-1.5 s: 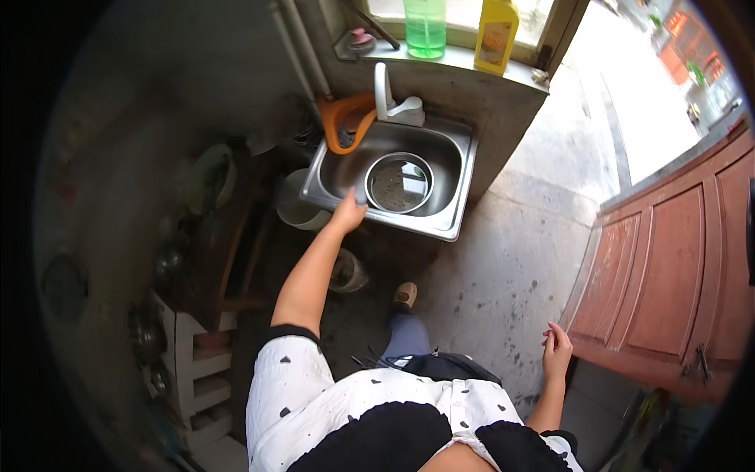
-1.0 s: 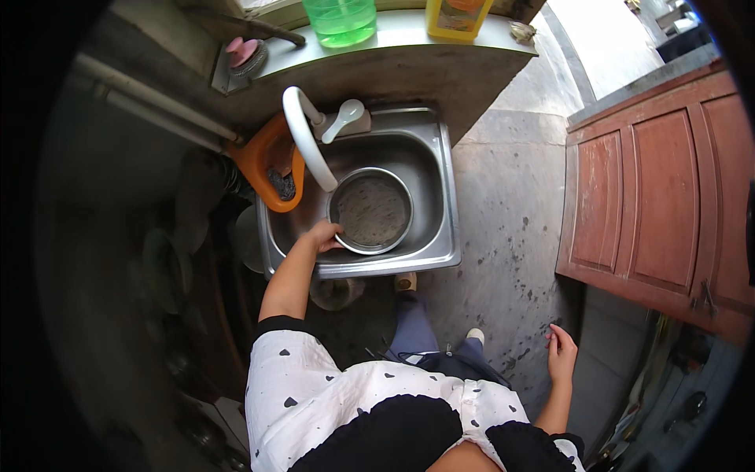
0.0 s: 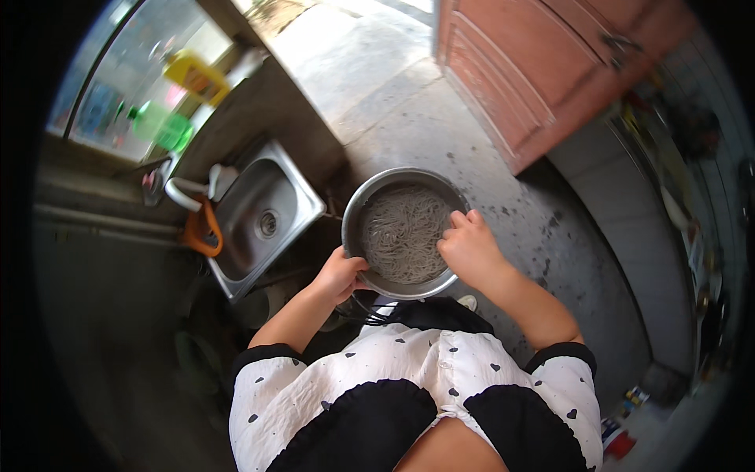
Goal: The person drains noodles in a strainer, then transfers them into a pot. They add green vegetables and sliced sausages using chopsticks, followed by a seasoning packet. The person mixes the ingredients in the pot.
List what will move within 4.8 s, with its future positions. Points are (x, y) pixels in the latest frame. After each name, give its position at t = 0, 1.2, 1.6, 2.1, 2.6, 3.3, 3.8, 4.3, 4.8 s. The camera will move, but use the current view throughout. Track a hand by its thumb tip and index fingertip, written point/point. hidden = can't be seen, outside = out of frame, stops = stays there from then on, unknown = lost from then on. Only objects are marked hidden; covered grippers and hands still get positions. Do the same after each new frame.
stainless steel bowl: (407, 232) (687, 326) (694, 322) (705, 296) (711, 285) (711, 297) stops
bunch of grey-brown noodles: (405, 234) (690, 323) (696, 319) (705, 296) (710, 285) (710, 298) stops
pair of black chopsticks: hidden (720, 290) (720, 290) (720, 290) (725, 282) (732, 311) (726, 316) (723, 310) (721, 309)
left hand: (368, 265)/(376, 251) (685, 311)/(682, 312) (696, 315)/(695, 314) (707, 295)/(706, 292) (713, 293)/(710, 289) (710, 308)/(709, 303) stops
right hand: (451, 253)/(451, 253) (689, 338)/(687, 337) (710, 335)/(713, 330) (713, 304)/(714, 308) (724, 280)/(722, 281) (730, 312)/(729, 310) (724, 313)/(723, 309) (723, 306)/(720, 306) (721, 304)/(718, 306)

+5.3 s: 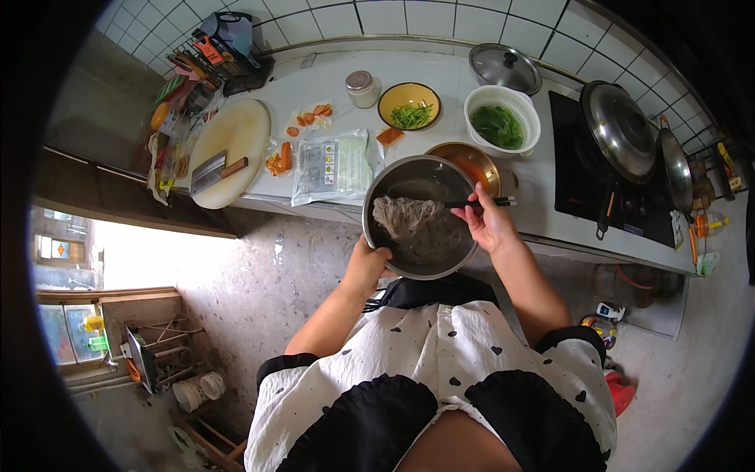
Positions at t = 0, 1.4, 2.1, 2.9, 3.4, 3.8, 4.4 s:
stainless steel bowl: (422, 217) (401, 208) (405, 199) (398, 200) (361, 213) (324, 235) (313, 225)
bunch of grey-brown noodles: (405, 216) (453, 183) (464, 189) (467, 180) (455, 183) stops
pair of black chopsticks: (466, 204) (508, 176) (497, 177) (501, 193) (502, 201) (493, 196) (504, 190)
left hand: (390, 254)/(392, 229) (366, 247)/(373, 234) (369, 236)/(374, 226) (365, 238)/(371, 227) (335, 259)/(340, 249) (312, 283)/(316, 272) (309, 272)/(316, 267)
right hand: (481, 182)/(474, 198) (530, 168)/(520, 177) (513, 166)/(504, 176) (519, 182)/(506, 182) (500, 192)/(494, 189) (489, 189)/(489, 188) (512, 182)/(507, 183)

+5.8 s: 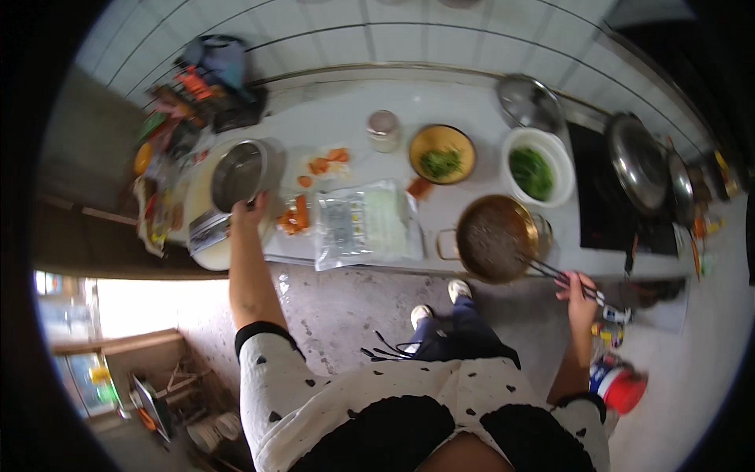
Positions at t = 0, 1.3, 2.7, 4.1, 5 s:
bunch of grey-brown noodles: (492, 238) (499, 243) (517, 243) stops
pair of black chopsticks: (562, 277) (554, 256) (569, 164) (560, 174) (598, 157)
bunch of leafy greens: (531, 171) (531, 171) (531, 171) (517, 164) (562, 128)
left hand: (241, 195)/(252, 192) (364, 311)/(358, 291) (422, 276)/(418, 261) (404, 277)/(403, 262) (406, 281)/(405, 266)
right hand: (573, 274)/(565, 271) (553, 246)/(546, 244) (580, 152)/(572, 143) (580, 167)/(571, 175) (626, 165)/(614, 167)

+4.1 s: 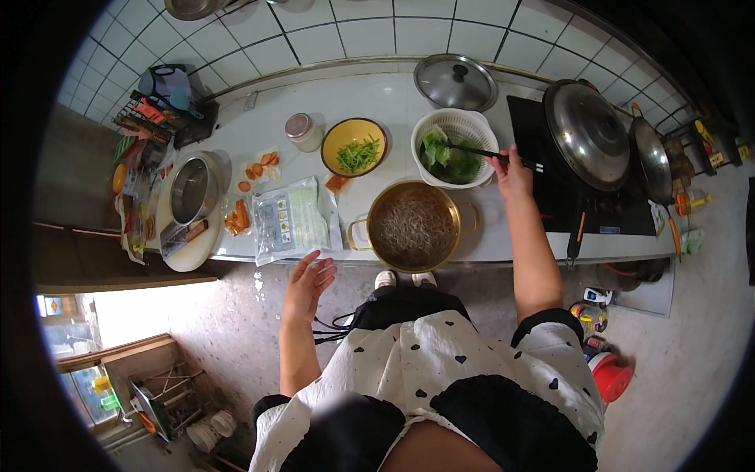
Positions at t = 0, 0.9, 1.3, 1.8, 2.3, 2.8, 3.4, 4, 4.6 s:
pair of black chopsticks: (490, 155) (525, 132) (526, 132) (513, 145) (460, 212) (458, 221) (468, 217) (461, 220) (435, 228)
bunch of leafy greens: (435, 149) (469, 105) (471, 102) (460, 125) (401, 209) (403, 212) (415, 204) (413, 203) (405, 204)
right hand: (513, 145)/(503, 154) (562, 137)/(547, 141) (563, 135)/(549, 140) (549, 147)/(535, 153) (483, 197)/(472, 207) (459, 211)/(451, 209) (479, 211)/(471, 212) (462, 217)/(458, 214) (438, 226)/(436, 224)

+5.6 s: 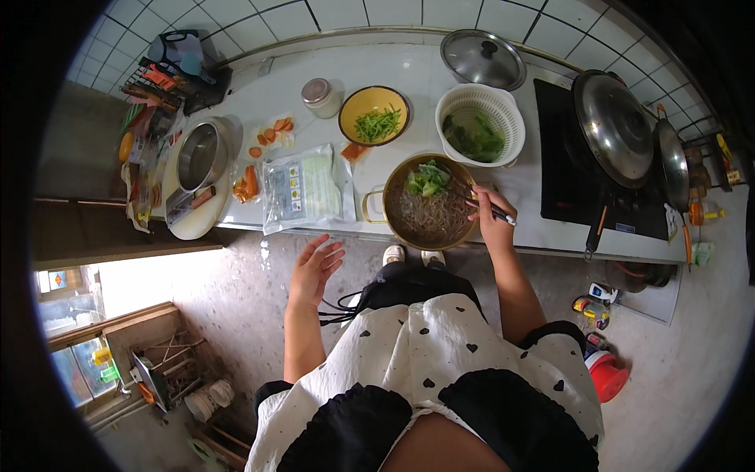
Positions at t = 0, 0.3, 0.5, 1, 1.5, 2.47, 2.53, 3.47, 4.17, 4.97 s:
pair of black chopsticks: (478, 198) (484, 198) (495, 204) (486, 207) (486, 202) (462, 225) (467, 225) (500, 217) (495, 213) (505, 219)
right hand: (481, 193)/(476, 190) (497, 195)/(489, 195) (506, 199)/(498, 199) (485, 212)/(487, 203) (480, 209)/(481, 199) (458, 239)/(454, 229) (462, 240)/(458, 228) (506, 225)/(504, 218) (501, 219)/(499, 216) (509, 218)/(504, 214)

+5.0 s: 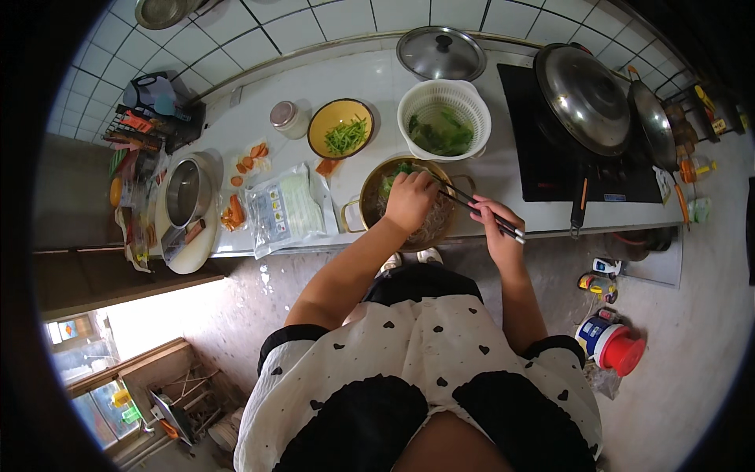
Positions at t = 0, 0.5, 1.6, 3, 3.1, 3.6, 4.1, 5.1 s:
pair of black chopsticks: (479, 209) (484, 217) (495, 220) (399, 213) (401, 216) (419, 226) (429, 224) (419, 223)
bunch of leafy greens: (405, 175) (421, 183) (409, 182) stops
yellow bowl: (340, 129) (340, 129) (341, 129) (354, 196) (355, 199) (356, 199) (348, 197) (354, 200)
shredded green vegetable strips: (344, 137) (344, 137) (345, 136) (355, 198) (358, 201) (380, 206) (394, 212) (394, 212)
left hand: (431, 196)/(433, 192) (407, 186)/(413, 174) (331, 149)/(341, 149) (351, 224)/(332, 187) (352, 227)/(334, 190) (357, 230)/(340, 193) (350, 231)/(332, 195) (345, 230)/(319, 197)
right hand: (483, 207)/(478, 204) (486, 216)/(483, 212) (518, 224)/(506, 219) (413, 213)/(404, 207) (412, 217)/(405, 213) (426, 224)/(418, 221) (442, 219)/(433, 217) (422, 226)/(420, 221)

